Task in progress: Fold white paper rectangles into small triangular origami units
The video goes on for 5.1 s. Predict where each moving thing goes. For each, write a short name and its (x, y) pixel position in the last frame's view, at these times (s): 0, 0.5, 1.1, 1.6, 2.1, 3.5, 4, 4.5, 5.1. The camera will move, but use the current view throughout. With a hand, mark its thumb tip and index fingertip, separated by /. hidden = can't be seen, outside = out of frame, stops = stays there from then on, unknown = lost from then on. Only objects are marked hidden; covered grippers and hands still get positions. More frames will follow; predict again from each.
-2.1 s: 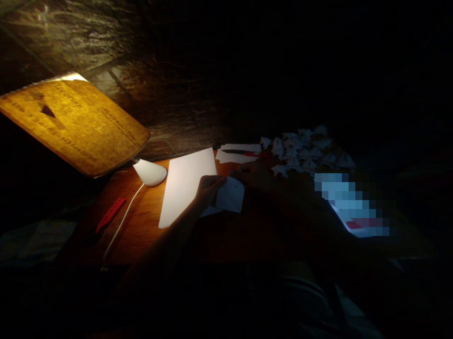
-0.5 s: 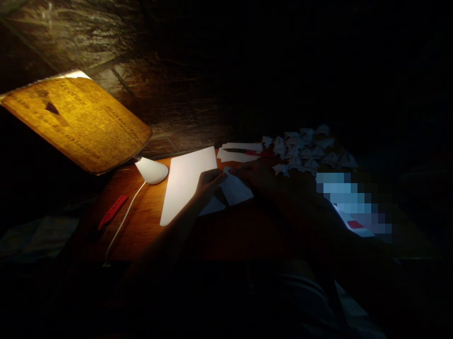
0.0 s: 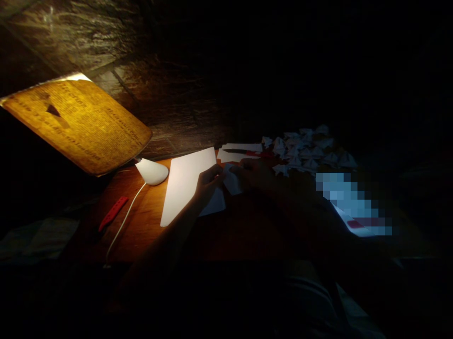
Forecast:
small white folded paper: (231, 180) (231, 165) (233, 168) (232, 169) (228, 164) (233, 179) (231, 180) stops
left hand: (229, 172)/(222, 178) (222, 173)/(223, 170) (229, 178)/(224, 166) (228, 181)/(223, 167) (225, 176)/(217, 165) (231, 184)/(227, 185) (233, 177)/(225, 186) (232, 178)/(223, 184) (232, 182)/(225, 186)
right hand: (226, 167)/(242, 174) (241, 159)/(243, 152) (236, 175)/(241, 158) (237, 177)/(238, 161) (225, 179)/(232, 174) (241, 182)/(243, 182) (237, 180)/(240, 179) stops

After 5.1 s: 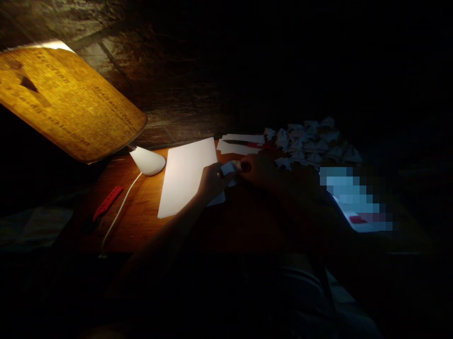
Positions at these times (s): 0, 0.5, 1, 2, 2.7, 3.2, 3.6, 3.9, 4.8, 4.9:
small white folded paper: (229, 171) (230, 169) (230, 168) (234, 173) (237, 175) (239, 176) (239, 178) (240, 178) (236, 180) (235, 181)
left hand: (232, 174)/(225, 178) (232, 173)/(223, 176) (230, 174)/(222, 178) (232, 177)/(227, 183) (233, 180)/(233, 181) (235, 182)/(236, 185) (235, 183)/(233, 185) (235, 183)/(235, 179) (233, 182)/(237, 175) (233, 182)/(236, 175)
right hand: (239, 173)/(239, 171) (237, 172)/(241, 173) (237, 171)/(240, 171) (239, 174)/(239, 177) (244, 181)/(240, 180) (248, 182)/(242, 182) (248, 179)/(242, 181) (247, 180)/(243, 180) (237, 179)/(240, 177) (236, 180)/(240, 176)

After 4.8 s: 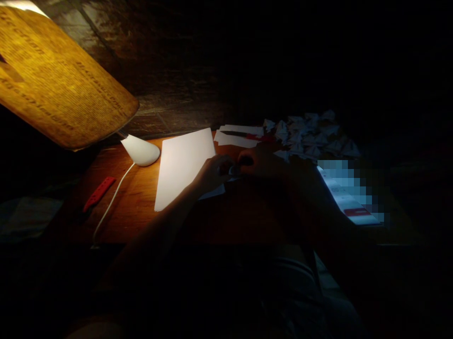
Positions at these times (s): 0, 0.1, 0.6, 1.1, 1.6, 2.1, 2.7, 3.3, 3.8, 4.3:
left hand: (230, 174)/(234, 167) (230, 175)/(233, 167) (231, 175)/(234, 166) (233, 175)/(232, 170) (230, 176)/(232, 171) (234, 178)/(234, 169) (233, 177)/(234, 168) (236, 179)/(234, 173) stops
right hand: (234, 171)/(237, 169) (233, 172)/(237, 168) (236, 173)/(236, 167) (238, 174)/(233, 163) (235, 173)/(233, 165) (243, 173)/(237, 166) (238, 171)/(237, 167) (242, 172)/(236, 171) stops

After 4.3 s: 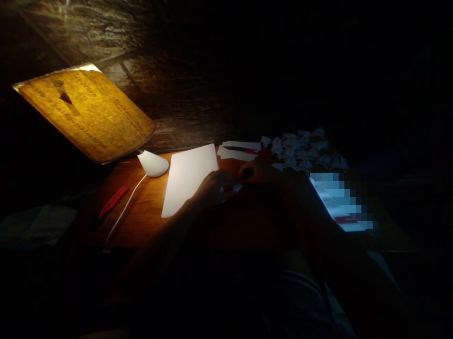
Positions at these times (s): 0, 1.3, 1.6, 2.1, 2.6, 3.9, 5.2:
small white folded paper: (236, 187) (231, 172) (228, 168) (226, 167) (223, 166) (221, 168) (222, 170)
left hand: (235, 192)/(238, 184) (230, 173)/(224, 168) (228, 165)/(226, 175) (228, 164)/(222, 176) (222, 162)/(220, 173) (220, 164)/(217, 173) (218, 164)/(219, 178)
right hand: (244, 184)/(238, 182) (226, 175)/(237, 176) (222, 168)/(236, 175) (224, 166)/(238, 175) (223, 167)/(235, 174) (219, 164)/(229, 173) (218, 168)/(229, 175)

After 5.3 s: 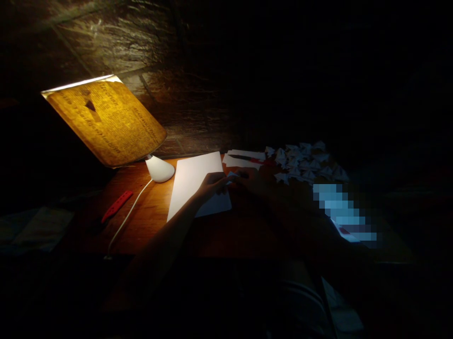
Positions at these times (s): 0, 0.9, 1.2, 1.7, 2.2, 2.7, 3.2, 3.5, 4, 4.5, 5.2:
right hand: (226, 176)/(236, 182) (229, 181)/(232, 180) (228, 182)/(231, 180) (230, 182)/(233, 184) (226, 183)/(229, 185) (228, 184)/(227, 186) (227, 182)/(228, 184) (227, 183)/(227, 185) (228, 180)/(228, 185) (228, 185)/(227, 182) (227, 179)/(228, 179)

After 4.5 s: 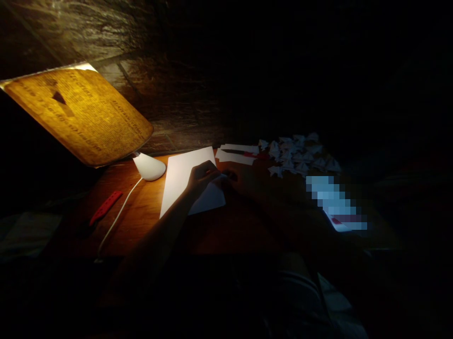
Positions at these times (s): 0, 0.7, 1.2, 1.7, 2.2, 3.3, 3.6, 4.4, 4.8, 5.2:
small white folded paper: (222, 176) (222, 172) (223, 168) (221, 168) (224, 166) (224, 170) (222, 173) (220, 181) (221, 178) (219, 176)
left hand: (223, 171)/(216, 175) (220, 171)/(213, 175) (222, 169)/(212, 175) (223, 172)/(213, 174) (222, 172)/(215, 177) (222, 173)/(218, 180) (223, 175)/(221, 178) (226, 174)/(215, 181) (228, 175)/(218, 181) (228, 179)/(218, 184)
right hand: (222, 180)/(220, 177) (219, 174)/(221, 175) (224, 168)/(224, 167) (224, 167)/(224, 168) (229, 163)/(230, 171) (228, 164)/(231, 169) (228, 168)/(230, 170) (220, 173)/(226, 179) stops

